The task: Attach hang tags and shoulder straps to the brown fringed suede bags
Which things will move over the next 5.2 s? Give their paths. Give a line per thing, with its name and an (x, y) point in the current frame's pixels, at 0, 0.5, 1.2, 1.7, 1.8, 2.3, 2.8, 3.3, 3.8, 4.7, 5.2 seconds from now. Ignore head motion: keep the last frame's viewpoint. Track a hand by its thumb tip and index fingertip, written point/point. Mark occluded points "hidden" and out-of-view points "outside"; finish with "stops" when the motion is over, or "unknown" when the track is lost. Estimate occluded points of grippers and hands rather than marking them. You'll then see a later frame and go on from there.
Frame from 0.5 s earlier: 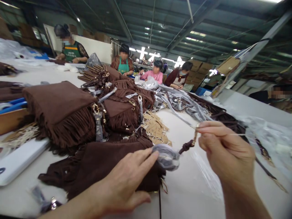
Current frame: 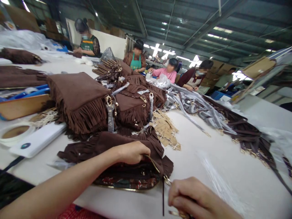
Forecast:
brown fringed suede bag: (121, 159) (122, 158) (120, 152) (121, 151) (121, 150) (121, 150) (122, 151) (122, 152) (119, 147) stops
coiled plastic-wrapped shoulder strap: (180, 214) (201, 201) (190, 201) (190, 201) (190, 201) (190, 201) (190, 201) (190, 201) (175, 187) (170, 177) (171, 178)
left hand: (144, 157)/(146, 162) (149, 194)/(148, 192) (144, 171)/(142, 173) (146, 158)/(150, 160) (148, 159)/(149, 159) (154, 158)/(152, 155) (143, 152)/(150, 155) (143, 152)/(150, 156) (146, 147)/(145, 152) (154, 151)/(155, 155) (153, 153)/(154, 158)
right hand: (172, 201)/(175, 217) (157, 169)/(159, 177) (157, 165)/(158, 172) (157, 164)/(159, 171) (157, 163)/(159, 171) (156, 155)/(158, 163) (154, 162)/(154, 170) (151, 157)/(149, 164) (157, 154)/(152, 151) (159, 150)/(156, 153) (160, 152)/(156, 153)

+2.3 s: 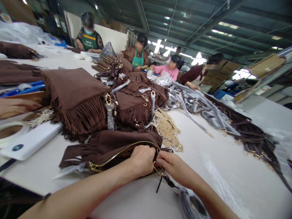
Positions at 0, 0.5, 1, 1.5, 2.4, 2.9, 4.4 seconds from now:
coiled plastic-wrapped shoulder strap: (193, 204) (193, 204) (193, 204) (177, 192) (172, 182) (173, 183) (169, 188)
left hand: (155, 161)/(153, 157) (143, 154)/(151, 157) (143, 154)/(151, 158) (146, 149)/(146, 155) (155, 154)/(156, 159) (154, 156)/(156, 162) (154, 157)/(154, 162)
right hand: (157, 158)/(159, 167) (155, 165)/(155, 173) (152, 160)/(150, 166) (158, 157)/(153, 153) (161, 153)/(157, 156) (162, 155)/(157, 156) (159, 157)/(157, 163)

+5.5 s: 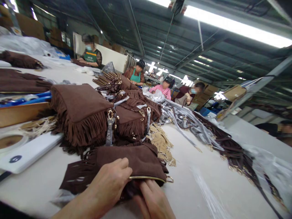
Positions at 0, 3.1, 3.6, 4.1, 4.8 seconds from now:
brown paper hang tag: hidden hidden hidden (180, 134) (183, 171)
right hand: (137, 194)/(132, 186) (171, 170)/(166, 171) (166, 147)/(162, 142) (182, 133)/(182, 136) (183, 169)/(187, 174)

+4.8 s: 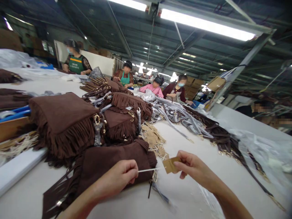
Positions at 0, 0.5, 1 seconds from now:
brown paper hang tag: (172, 165) (162, 194) (167, 184)
thin white plastic tag fastener: (148, 170) (157, 174) (161, 167)
left hand: (137, 175)/(135, 182) (153, 177)/(153, 185) (154, 168)/(156, 174)
right hand: (171, 163)/(175, 167) (154, 179)/(150, 181) (167, 165)/(165, 170)

